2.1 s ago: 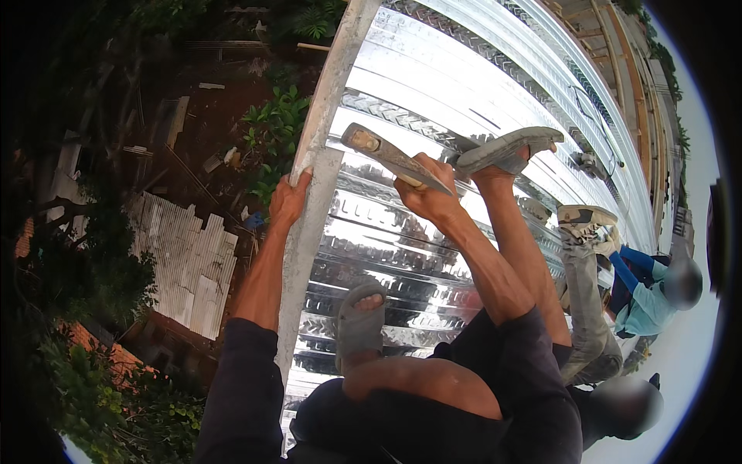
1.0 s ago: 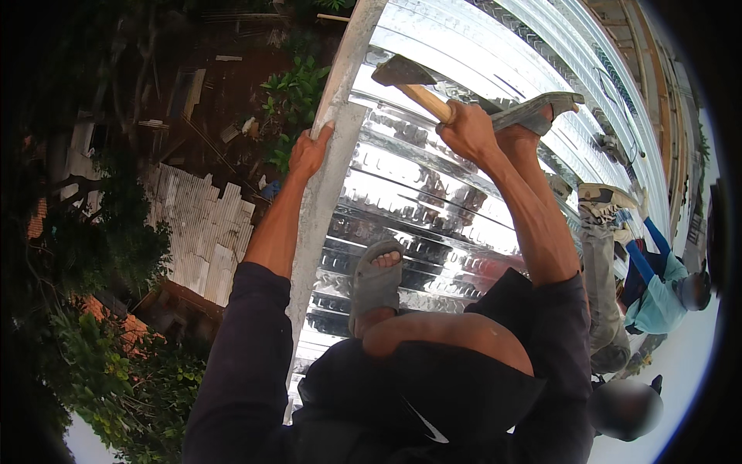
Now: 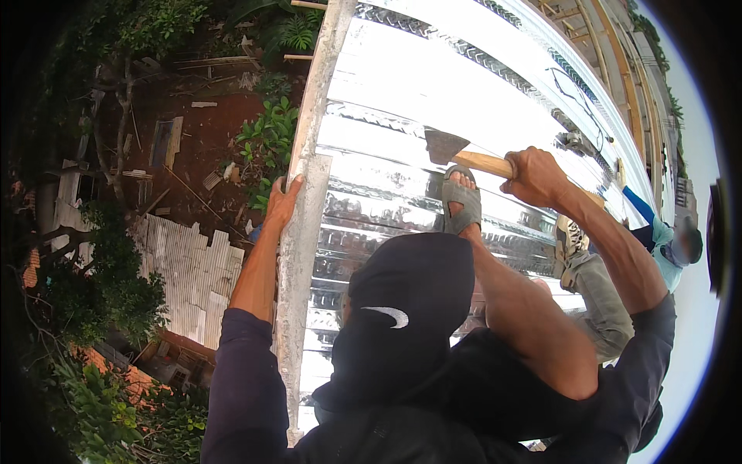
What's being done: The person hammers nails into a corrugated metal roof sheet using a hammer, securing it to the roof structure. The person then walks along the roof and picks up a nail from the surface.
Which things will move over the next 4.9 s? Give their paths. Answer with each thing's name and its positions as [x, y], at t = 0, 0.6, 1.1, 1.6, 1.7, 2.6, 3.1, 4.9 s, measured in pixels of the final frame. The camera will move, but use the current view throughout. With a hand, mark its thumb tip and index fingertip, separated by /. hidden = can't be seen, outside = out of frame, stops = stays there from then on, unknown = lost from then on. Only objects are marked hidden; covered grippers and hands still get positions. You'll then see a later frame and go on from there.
hatchet-style hammer with wooden handle: [481, 162] [476, 164] [481, 141] [482, 150] [482, 150] [482, 150] [473, 153] [434, 52]
small metal nail: hidden hidden hidden hidden hidden [505, 143] [356, 56] [387, 65]
left hand: [301, 176]/[281, 181] [393, 103]/[383, 102] [459, 141]/[448, 138] [461, 142]/[452, 135] [460, 142]/[451, 135] [495, 143]/[494, 139] [363, 59]/[358, 56] [387, 67]/[383, 68]
right hand: [509, 188]/[517, 174] [467, 189]/[472, 194] [463, 155]/[468, 163] [528, 307]/[528, 305] [519, 300]/[521, 298] [511, 143]/[505, 140] [456, 186]/[464, 184] [445, 74]/[447, 69]

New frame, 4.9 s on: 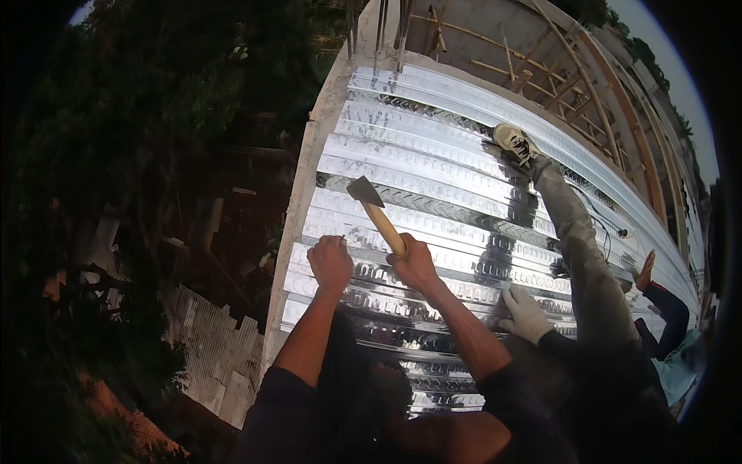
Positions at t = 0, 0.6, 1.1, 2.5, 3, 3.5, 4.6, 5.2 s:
hatchet-style hammer with wooden handle: [384, 226] [409, 209] [376, 194] [354, 193] [355, 198] [355, 202] [357, 192] [352, 189]
small metal nail: [343, 240] [314, 187] [326, 185] [332, 189] [330, 189] [330, 191] hidden hidden
left hand: [342, 244]/[340, 243] [319, 187]/[319, 184] [326, 188]/[326, 184] [329, 194]/[330, 185] [328, 193]/[329, 185] [329, 194]/[330, 188] [334, 247]/[330, 240] [331, 242]/[330, 236]
right hand: [390, 255]/[396, 245] [401, 235]/[414, 236] [371, 212]/[387, 211] [361, 207]/[373, 201] [366, 216]/[378, 210] [367, 221]/[379, 218] [365, 214]/[380, 210] [362, 206]/[375, 201]

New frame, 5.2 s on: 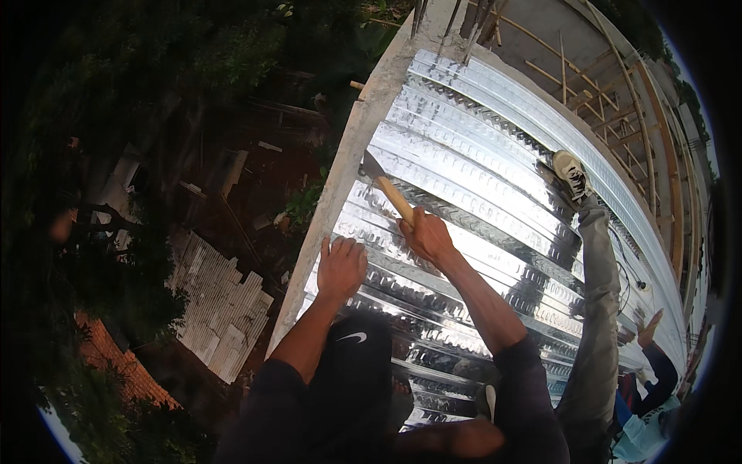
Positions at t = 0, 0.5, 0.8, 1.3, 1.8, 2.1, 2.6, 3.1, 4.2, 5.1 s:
hatchet-style hammer with wooden handle: [394, 196] [404, 191] [460, 214] [425, 208] [410, 205] [403, 154] [404, 162] [402, 173] [397, 208] [393, 202]
right hand: [403, 219]/[418, 215] [406, 217]/[422, 216] [414, 220]/[424, 213] [411, 221]/[424, 212] [409, 223]/[420, 221] [396, 189]/[415, 191] [402, 190]/[416, 185] [393, 203]/[409, 195] [404, 228]/[419, 222] [401, 223]/[418, 219]

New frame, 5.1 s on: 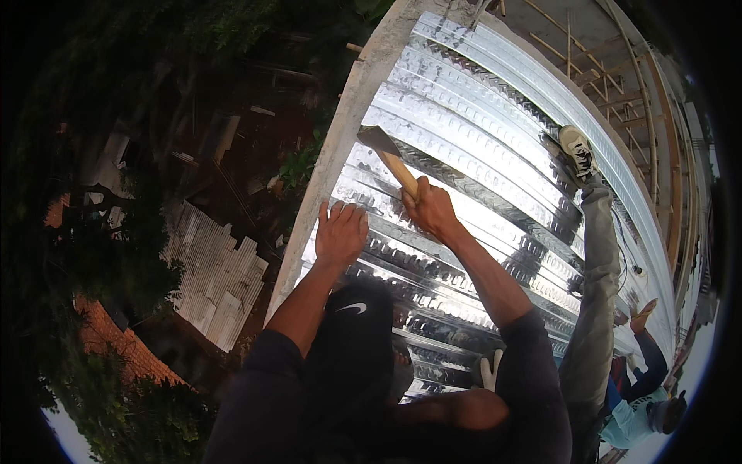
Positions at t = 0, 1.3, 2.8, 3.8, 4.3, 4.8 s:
hatchet-style hammer with wooden handle: [397, 167] [435, 211] [428, 327] [428, 327] [427, 295] [438, 294]
small metal nail: hidden hidden hidden [441, 346] [319, 209] [305, 281]
left hand: [363, 220]/[361, 211] [361, 220]/[358, 214] [336, 193]/[336, 185] [382, 343]/[380, 322] [327, 211]/[326, 206] [310, 277]/[311, 271]
right hand: [402, 190]/[419, 185] [417, 236]/[427, 238] [394, 367]/[389, 370] [443, 364]/[437, 366] [404, 318]/[429, 303] [425, 313]/[427, 305]

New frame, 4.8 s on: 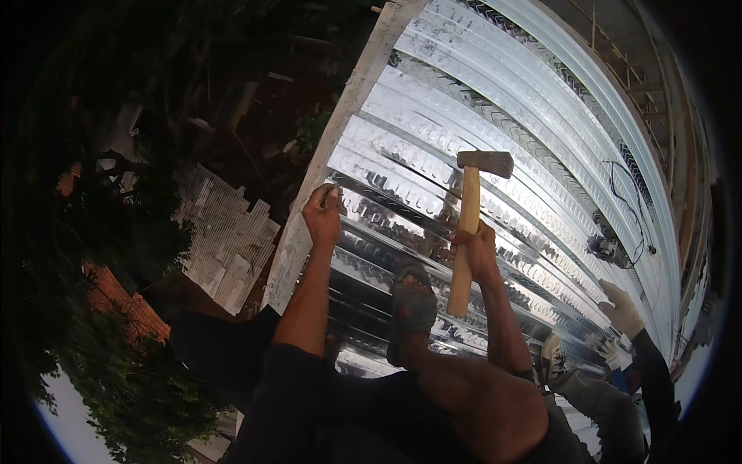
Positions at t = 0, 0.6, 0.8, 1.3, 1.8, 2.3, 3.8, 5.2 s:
hatchet-style hammer with wooden handle: [470, 211] [413, 200] [422, 197] [431, 205] [424, 207] [436, 201] [445, 139] [383, 196]
small metal nail: [328, 194] [355, 186] [353, 186] [353, 184] [352, 184] [350, 184] hidden hidden
left hand: [334, 189]/[335, 185] [353, 192]/[352, 183] [350, 198]/[351, 185] [350, 196]/[350, 185] [350, 196]/[349, 186] [351, 193]/[349, 186] [302, 211]/[288, 210] [298, 206]/[286, 205]
right hand: [455, 233]/[456, 227] [397, 230]/[411, 218] [394, 224]/[405, 203] [392, 231]/[400, 219] [373, 232]/[386, 212] [379, 225]/[391, 208] [391, 200]/[396, 183] [384, 215]/[403, 205]

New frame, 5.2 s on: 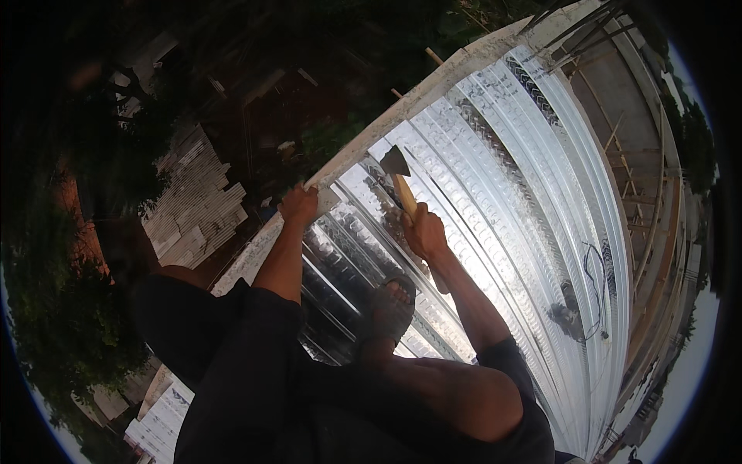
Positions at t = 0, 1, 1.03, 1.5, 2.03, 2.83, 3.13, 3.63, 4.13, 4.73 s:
hatchet-style hammer with wooden handle: [406, 196] [384, 188] [383, 180] [387, 206] [396, 192] [438, 215] [396, 173] [397, 175] [392, 218] [471, 261]
left hand: [312, 181]/[298, 177] [312, 190]/[298, 185] [313, 193]/[298, 187] [310, 179]/[297, 174] [316, 200]/[303, 193] [315, 188]/[302, 182] [314, 188]/[302, 181] [314, 188]/[303, 182] [314, 187]/[302, 181] [476, 267]/[473, 258]
right hand: [399, 213]/[416, 213] [383, 201]/[400, 200] [381, 195]/[399, 194] [387, 213]/[402, 213] [393, 215]/[410, 216] [404, 222]/[412, 216] [388, 197]/[404, 195] [388, 197]/[404, 197] [391, 236]/[406, 239] [455, 269]/[455, 278]

